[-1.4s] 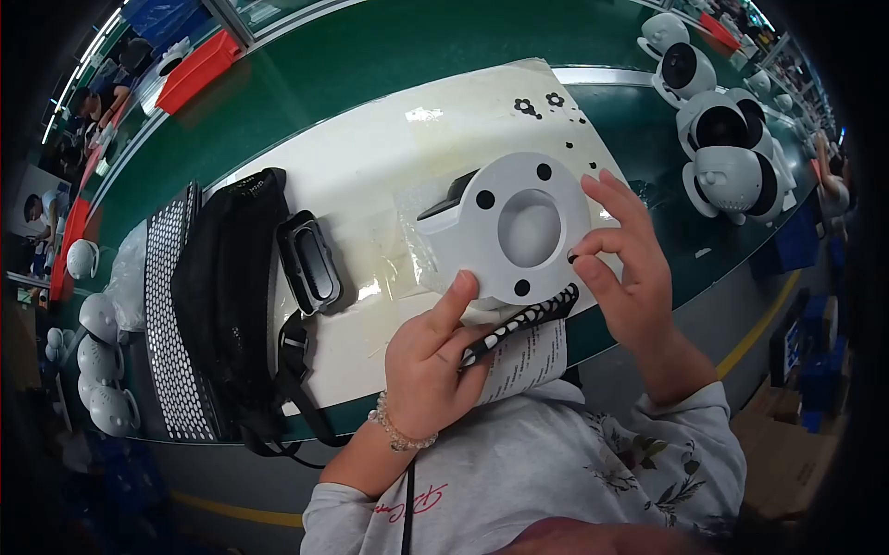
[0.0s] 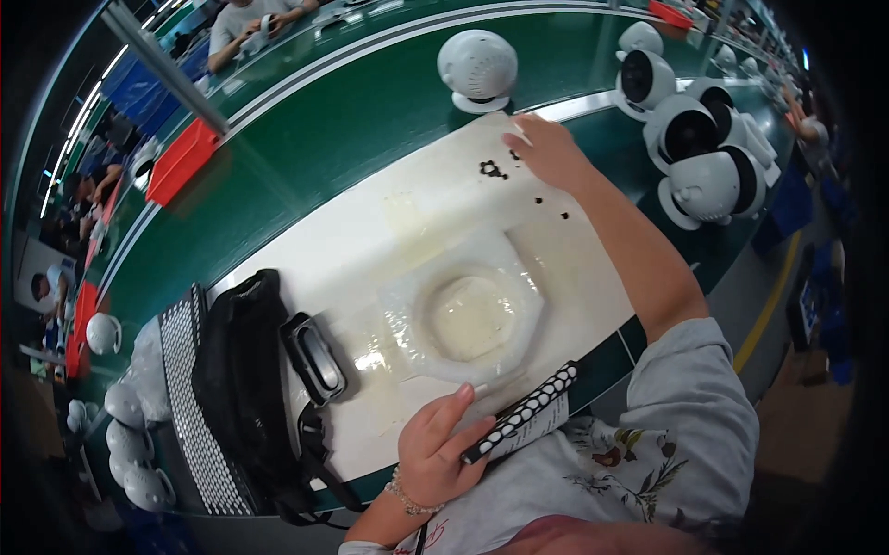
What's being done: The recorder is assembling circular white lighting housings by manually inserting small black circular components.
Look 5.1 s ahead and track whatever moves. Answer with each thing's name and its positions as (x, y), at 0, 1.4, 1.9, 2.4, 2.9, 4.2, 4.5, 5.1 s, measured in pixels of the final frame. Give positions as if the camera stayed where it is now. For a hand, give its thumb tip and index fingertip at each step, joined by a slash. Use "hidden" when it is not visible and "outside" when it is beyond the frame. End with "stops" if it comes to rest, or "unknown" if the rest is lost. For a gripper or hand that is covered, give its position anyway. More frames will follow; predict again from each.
white round housing: (711, 187) (492, 322) (483, 316) (483, 316) (483, 316) (483, 317) (479, 319) (465, 330)
black adhesive pad strip: (524, 413) (523, 414) (507, 407) (501, 407) (504, 408) (525, 392) (523, 394) (512, 408)
left hand: (478, 439)/(492, 422) (489, 435)/(481, 417) (478, 428)/(454, 399) (471, 427)/(449, 419) (468, 425)/(449, 421) (479, 416)/(479, 405) stops
right hand: (511, 135)/(520, 119) (557, 276)/(542, 271) (539, 409)/(553, 364) (550, 387)/(558, 379) (566, 392)/(601, 385) (560, 300)/(548, 251) (490, 292)/(478, 272) (494, 372)/(505, 361)

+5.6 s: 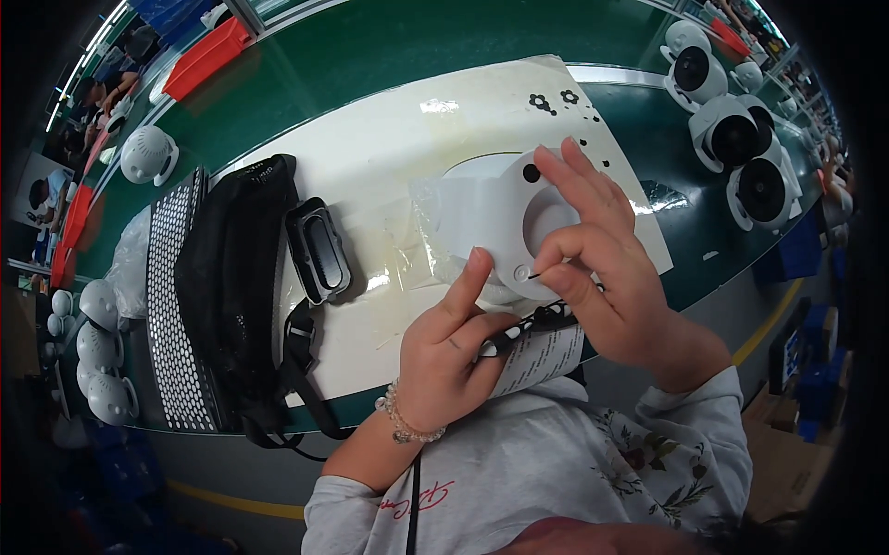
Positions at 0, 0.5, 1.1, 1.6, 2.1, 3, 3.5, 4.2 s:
white round housing: (507, 226) (514, 225) (526, 227) (524, 223) (514, 7) (581, 8) stops
white round housing: (724, 135) (724, 135) (724, 135) (724, 135) (724, 135) (726, 131) (562, 210) (518, 207)
black adhesive pad strip: (532, 330) (527, 332) (535, 326) (543, 318) (531, 336) (521, 346) (520, 333) (492, 344)
left hand: (497, 336)/(506, 316) (490, 345)/(511, 320) (497, 336)/(504, 322) (490, 335)/(504, 314) (487, 354)/(494, 334) (469, 359)/(477, 343) (469, 349)/(465, 337) (483, 355)/(463, 352)
right hand: (546, 271)/(555, 269) (535, 319)/(535, 274) (585, 283)/(583, 277) (626, 244)/(616, 198) (524, 32)/(519, 23) (698, 165)/(709, 156) (607, 167)/(584, 119) (526, 346)/(539, 333)

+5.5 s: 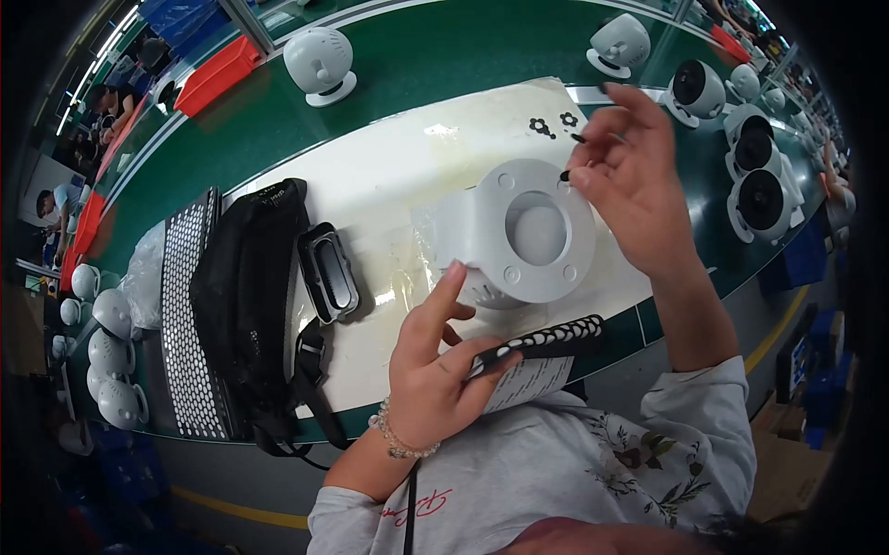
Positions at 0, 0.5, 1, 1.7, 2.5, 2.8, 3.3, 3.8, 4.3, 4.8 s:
white round housing: (514, 233) (513, 251) (508, 259) (502, 258) (515, 256) (516, 252) (515, 249) (420, 48) stops
white round housing: (320, 64) (320, 64) (320, 64) (320, 64) (320, 64) (320, 64) (320, 64) (320, 64) (320, 64) (457, 18)
black adhesive pad strip: (538, 343) (530, 350) (531, 355) (523, 361) (532, 350) (531, 345) (535, 346) (540, 364) stops
left hand: (506, 349)/(492, 334) (493, 364)/(477, 351) (495, 369)/(482, 358) (502, 365)/(484, 357) (498, 358)/(474, 353) (495, 355)/(473, 350) (494, 356)/(476, 348) (501, 379)/(492, 363) (506, 380)/(489, 362) (519, 382)/(508, 350)
right hand: (591, 182)/(622, 93) (596, 230)/(575, 193) (528, 223)/(514, 138) (530, 311)/(538, 304) (578, 304)/(575, 294) (587, 311)/(585, 293) (597, 300)/(600, 238) (416, 105)/(402, 91) (449, 80)/(456, 78) (494, 20)/(501, 9)

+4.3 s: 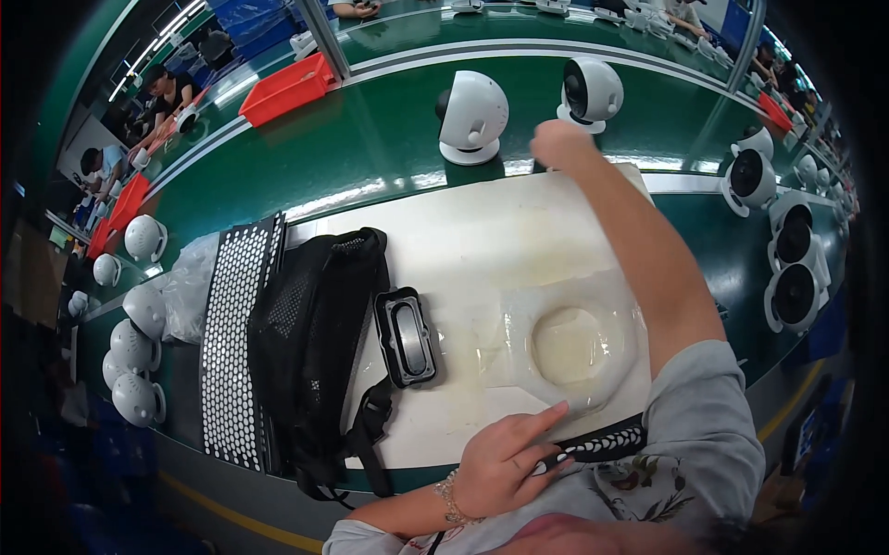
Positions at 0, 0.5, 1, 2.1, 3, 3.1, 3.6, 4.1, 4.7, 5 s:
white round housing: (590, 93) (592, 119) (611, 377) (605, 353) stops
black adhesive pad strip: (597, 447) (592, 445) (582, 445) (579, 445) (572, 438) (576, 439) (580, 445) (575, 445) (602, 438) (597, 432)
left hand: (562, 460)/(552, 445) (572, 463)/(568, 435) (555, 457)/(544, 441) (542, 445)/(519, 450) (548, 447)/(520, 445) (547, 448)/(518, 445) (548, 454)/(523, 451) (548, 452)/(529, 452) (571, 451)/(560, 440) (566, 443)/(554, 432)
right hand: (535, 149)/(540, 146) (594, 100)/(600, 89) (642, 327)/(636, 280) (597, 456)/(637, 424) (618, 432)/(651, 435) (616, 442)/(663, 442) (589, 449)/(644, 443) (595, 441)/(645, 463) (663, 331)/(732, 222) (660, 312)/(690, 213)

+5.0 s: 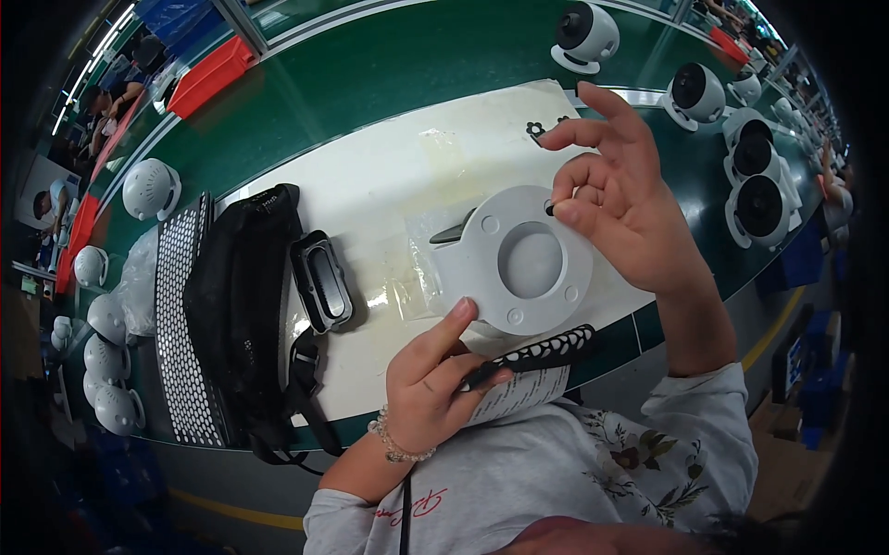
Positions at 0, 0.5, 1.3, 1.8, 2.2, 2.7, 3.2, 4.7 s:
white round housing: (514, 264) (509, 264) (516, 263) (516, 257) (518, 252) (519, 248) (518, 250) (517, 41)
white round housing: (150, 189) (150, 189) (150, 189) (150, 189) (150, 189) (150, 189) (150, 189) (276, 115)
black adhesive pad strip: (532, 357) (533, 358) (529, 364) (525, 365) (519, 365) (538, 359) (534, 356) (416, 379)
left hand: (501, 372)/(480, 359) (503, 373)/(482, 360) (508, 374)/(480, 368) (509, 372)/(484, 361) (508, 371)/(485, 361) (506, 367)/(486, 358) (504, 362)/(484, 356) (400, 402)/(375, 371)
right hand: (571, 206)/(579, 88) (525, 218)/(514, 189) (538, 323)/(535, 300) (535, 330)/(527, 313) (527, 363)/(526, 320) (579, 303)/(585, 296) (590, 312)/(600, 279) (306, 98)/(309, 82)

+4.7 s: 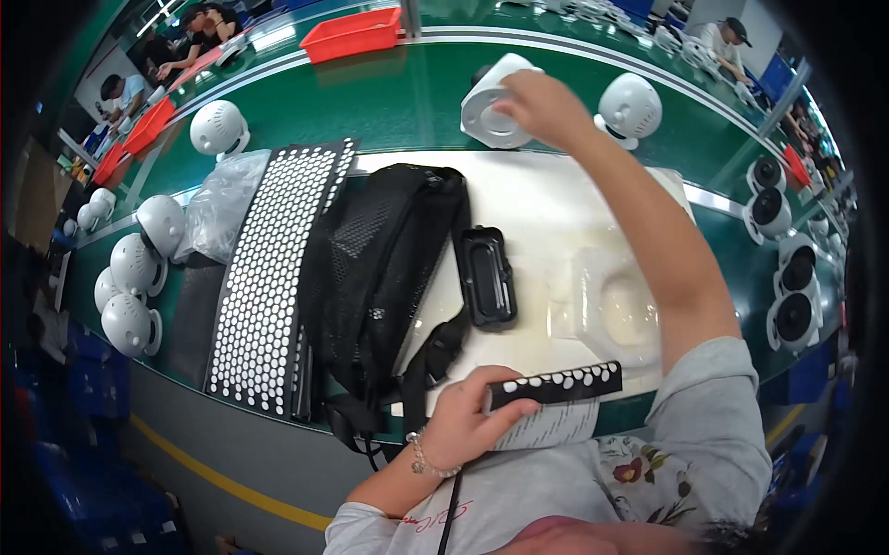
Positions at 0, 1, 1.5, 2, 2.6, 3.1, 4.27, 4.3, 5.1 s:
white round housing: (497, 105) (662, 301) (662, 301) (662, 301) (662, 301) (662, 301) (653, 307) stops
black adhesive pad strip: (556, 387) (622, 391) (622, 395) (630, 394) (621, 401) (622, 397) (643, 388) stops
left hand: (533, 407)/(514, 373) (600, 396)/(588, 375) (599, 405)/(574, 399) (598, 425)/(570, 404) (591, 429)/(564, 404) (595, 420)/(575, 399) (616, 393)/(615, 376) (616, 393)/(614, 377) (614, 398)/(609, 382)
right hand: (504, 103)/(508, 90) (639, 408)/(663, 384) (643, 409)/(664, 384) (663, 411)/(704, 370) (656, 402)/(705, 359) (657, 398)/(696, 364) (706, 281)/(753, 214) (705, 282)/(751, 214) (709, 293)/(743, 235)

